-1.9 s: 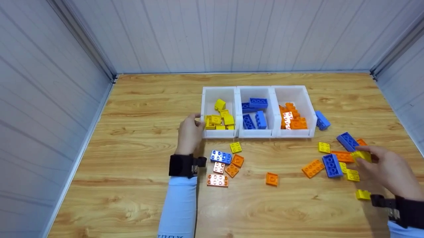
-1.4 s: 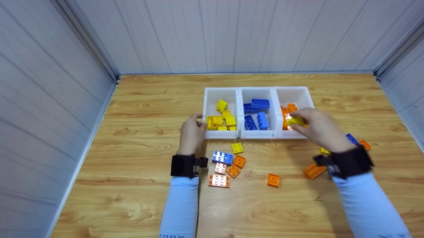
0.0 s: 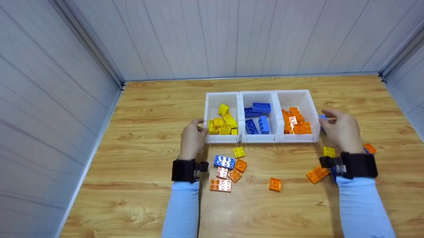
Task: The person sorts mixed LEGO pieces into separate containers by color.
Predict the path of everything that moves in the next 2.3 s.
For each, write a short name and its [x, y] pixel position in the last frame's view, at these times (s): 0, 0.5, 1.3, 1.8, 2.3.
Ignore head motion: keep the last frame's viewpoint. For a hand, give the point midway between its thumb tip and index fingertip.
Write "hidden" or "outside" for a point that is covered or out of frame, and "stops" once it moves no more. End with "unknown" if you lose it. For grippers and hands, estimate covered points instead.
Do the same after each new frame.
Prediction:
blue 2x4 brick: [224, 162] [224, 162] [225, 160] [245, 135] [262, 113]
left hand: [204, 123] [204, 131] [221, 161] [241, 139] [255, 111]

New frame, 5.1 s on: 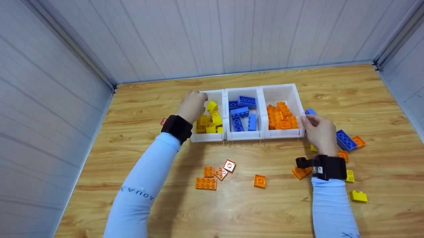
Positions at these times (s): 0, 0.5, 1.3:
left hand: [203, 103] [209, 151] [213, 172]

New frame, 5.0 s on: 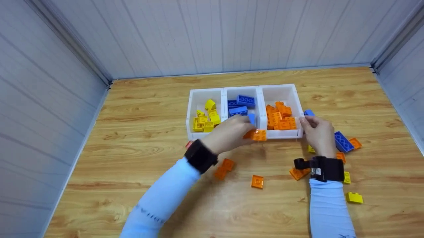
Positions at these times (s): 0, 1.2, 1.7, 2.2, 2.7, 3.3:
orange 2x4 plate: [256, 135] [284, 110] stops
orange 2x2 plate: [227, 165] [227, 165] [228, 165] [234, 173] [253, 158] [275, 104]
left hand: [252, 138] [263, 129] [230, 167] [234, 176] [254, 160] [276, 106]

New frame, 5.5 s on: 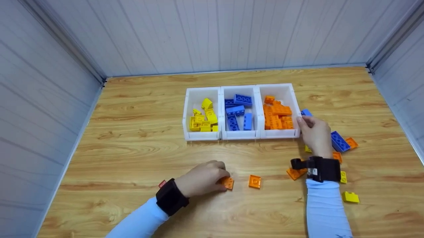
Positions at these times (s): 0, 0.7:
orange 2x2 plate: [227, 183] [266, 111]
left hand: [227, 183] [265, 113]

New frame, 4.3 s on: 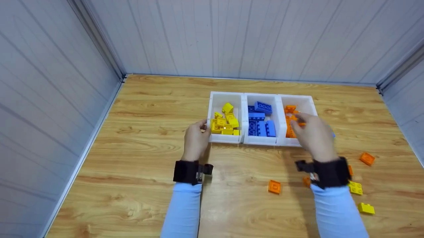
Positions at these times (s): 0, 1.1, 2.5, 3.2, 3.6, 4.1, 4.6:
blue 2x4 brick: hidden [334, 177] [253, 125] stops
orange 2x4 plate: [350, 171] [350, 171] [350, 171] [342, 171] [357, 180] [356, 176] [356, 176]
right hand: [291, 117] [334, 174] [269, 126] [340, 167] [361, 185] [358, 191] [350, 181]

